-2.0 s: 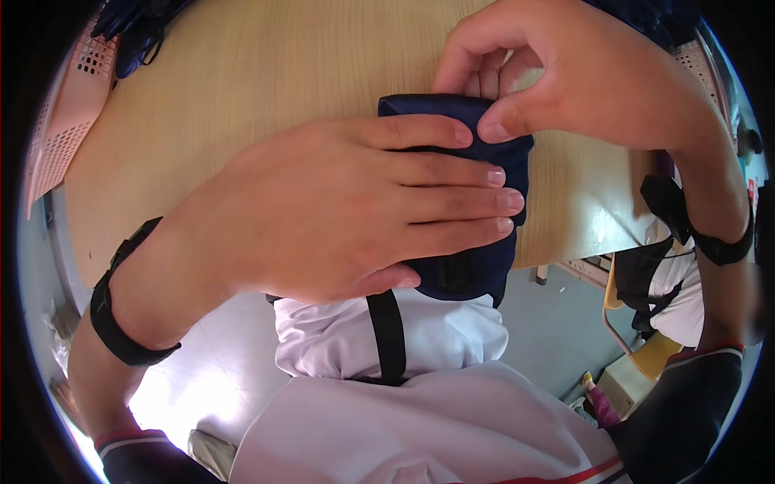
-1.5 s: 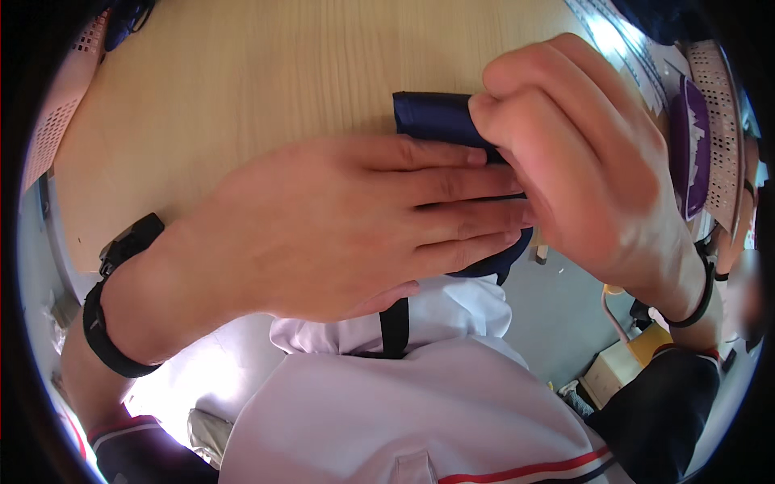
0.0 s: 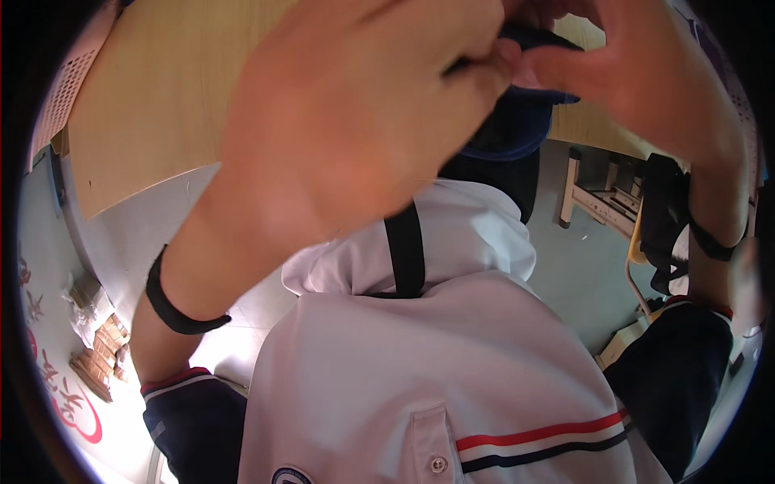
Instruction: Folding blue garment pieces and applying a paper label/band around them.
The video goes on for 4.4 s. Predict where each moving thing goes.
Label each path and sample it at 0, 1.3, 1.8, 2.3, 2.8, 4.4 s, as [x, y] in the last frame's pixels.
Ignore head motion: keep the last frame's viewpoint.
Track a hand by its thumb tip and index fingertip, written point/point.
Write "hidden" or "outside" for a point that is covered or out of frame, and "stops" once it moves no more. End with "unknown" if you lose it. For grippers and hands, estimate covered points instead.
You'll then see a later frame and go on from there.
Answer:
navy eye mask and sock bundle: [515, 97] [516, 127] [442, 77] [435, 75] [303, 38] [370, 33]
white paper band with blue pattern: hidden hidden hidden hidden outside [325, 103]
left hand: [475, 52]/[483, 45] [437, 100]/outside [460, 153]/[386, 15] [443, 102]/[415, 24] [251, 48]/[338, 3] [265, 58]/[368, 15]
right hand: [644, 93]/[634, 64] [504, 86]/[475, 58] [432, 126]/outside [571, 41]/outside [559, 84]/[599, 5] unknown

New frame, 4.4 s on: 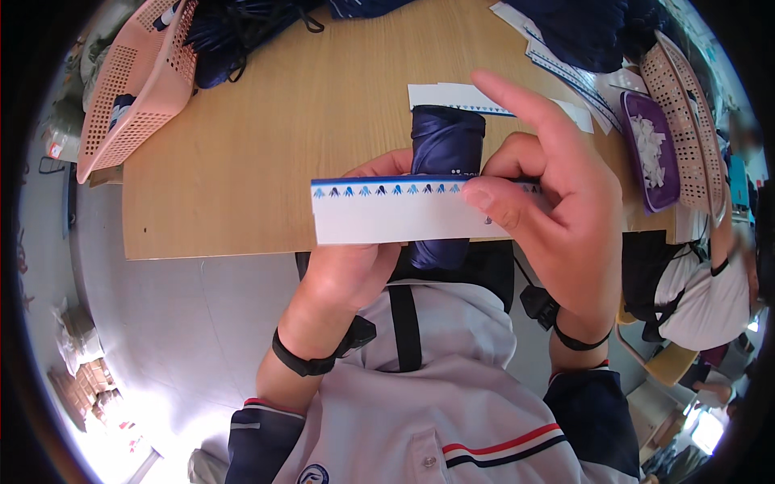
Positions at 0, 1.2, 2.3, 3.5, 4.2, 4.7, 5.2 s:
navy eye mask and sock bundle: [444, 172] [533, 162] [562, 186] [533, 152] [548, 176] [549, 200] [573, 164]
white paper band with blue pattern: [430, 209] [467, 122] [559, 173] [529, 183] [534, 183] [505, 212] [619, 227]
small white adhesive backing: hidden hidden hidden hidden hidden [506, 184] [574, 272]
left hand: [392, 176]/[431, 158] [473, 153]/[463, 124] [523, 194]/[508, 173] [516, 203]/[531, 137] [485, 161]/[493, 137] [447, 168]/[475, 163] [558, 247]/[535, 253]
right hand: [477, 187]/[482, 82] [493, 194]/[505, 110] [544, 264]/[553, 126] [565, 162]/[520, 104] [579, 186]/[557, 119] [534, 229]/[556, 146] [604, 194]/[574, 110]

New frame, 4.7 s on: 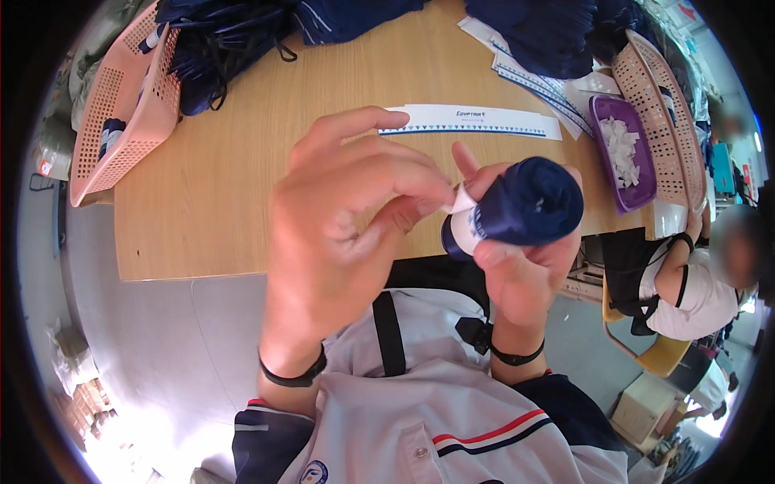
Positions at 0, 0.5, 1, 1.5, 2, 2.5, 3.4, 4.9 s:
navy eye mask and sock bundle: [511, 209] [533, 173] [645, 232] [612, 299] [105, 79] [141, 97] stops
white paper band with blue pattern: [467, 224] [586, 228] [649, 232] [619, 295] [99, 90] [140, 90] stops
small white adhesive backing: [460, 200] [530, 278] [599, 200] hidden hidden hidden hidden hidden
navy socks: hidden hidden hidden hidden hidden [354, 17] [548, 15] [416, 152]
left hand: [405, 189]/[428, 184] [512, 255]/[491, 263] [592, 173]/[590, 171] [608, 294]/[645, 261] [114, 109]/[82, 75] [119, 181]/[87, 144] [439, 165]/[408, 109] [425, 289]/[423, 259]
right hand: [486, 240]/[511, 158] [555, 202]/[528, 122] [682, 247]/[665, 191] [644, 290]/[624, 294] [474, 216]/[429, 179] [332, 14]/[307, 1] unknown

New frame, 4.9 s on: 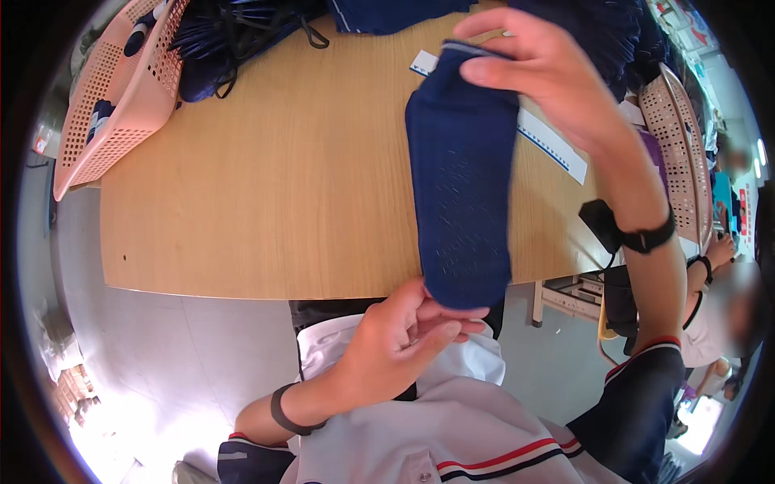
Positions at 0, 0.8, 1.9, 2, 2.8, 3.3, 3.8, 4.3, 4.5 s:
navy socks: [463, 175] [454, 193] [436, 237] [435, 237] [457, 223] [455, 215] [523, 49] stops
navy eye mask with black straps: hidden hidden hidden hidden hidden hidden hidden outside [518, 21]
left hand: [461, 331]/[459, 295] [415, 301]/[438, 286] [403, 325]/[412, 263] [396, 324]/[405, 264] [434, 310]/[423, 216] [409, 316]/[465, 263] [409, 301]/[425, 239] [395, 284]/[410, 234] [299, 255]/[317, 203]
right hand: [467, 69]/[458, 38] [445, 94]/[439, 79] [466, 288]/[458, 276] [461, 293]/[456, 282] [481, 182]/[465, 155] [474, 168]/[461, 136] outside outside unknown

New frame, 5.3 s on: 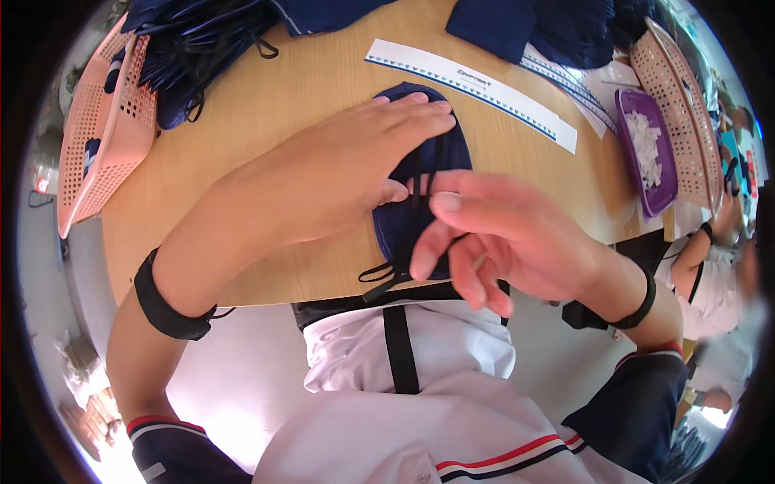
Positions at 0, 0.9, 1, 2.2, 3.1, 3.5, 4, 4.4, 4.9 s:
navy socks: [492, 22] [492, 22] [492, 22] [492, 22] [505, 19] [426, 178] [424, 192] [421, 197] [417, 201]
navy eye mask with black straps: [421, 181] [432, 188] [434, 189] [423, 201] [429, 199] [453, 262] [452, 256] [457, 236] [446, 239]
left hand: [382, 180]/[439, 120] [428, 243]/[437, 138] [428, 244]/[438, 133] [405, 288]/[451, 224] [412, 283]/[456, 221] [408, 283]/[442, 245] [403, 274]/[443, 231] [416, 312]/[473, 269] [431, 336]/[485, 288]
right hand: [445, 184]/[425, 216] [449, 402]/[420, 357] [454, 385]/[431, 344] [460, 28]/[475, 36] outside [422, 135]/[411, 114] [427, 170]/[388, 147] [415, 205]/[357, 159] [417, 197]/[362, 162]

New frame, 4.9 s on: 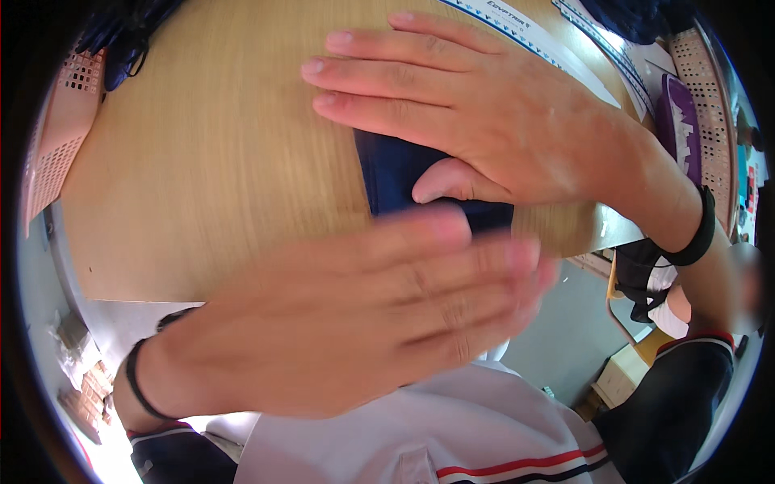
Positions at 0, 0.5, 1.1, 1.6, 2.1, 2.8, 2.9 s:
navy socks: [424, 163] [429, 124] [423, 141] [432, 148] [430, 146] hidden hidden
navy eye mask with black straps: [460, 219] [445, 224] [450, 210] [445, 194] [447, 205] [462, 242] [454, 234]
left hand: [431, 345]/[504, 287] [426, 289]/[466, 148] [394, 293]/[468, 219] [395, 281]/[470, 218] [392, 290]/[478, 228] [417, 270]/[463, 228] [416, 245]/[459, 208]
right hand: [421, 155]/[346, 104] [421, 68]/[373, 18] [473, 124]/[437, 63] [510, 158]/[486, 119] [428, 218]/[391, 173] [481, 205]/[458, 192] [484, 210]/[459, 197]

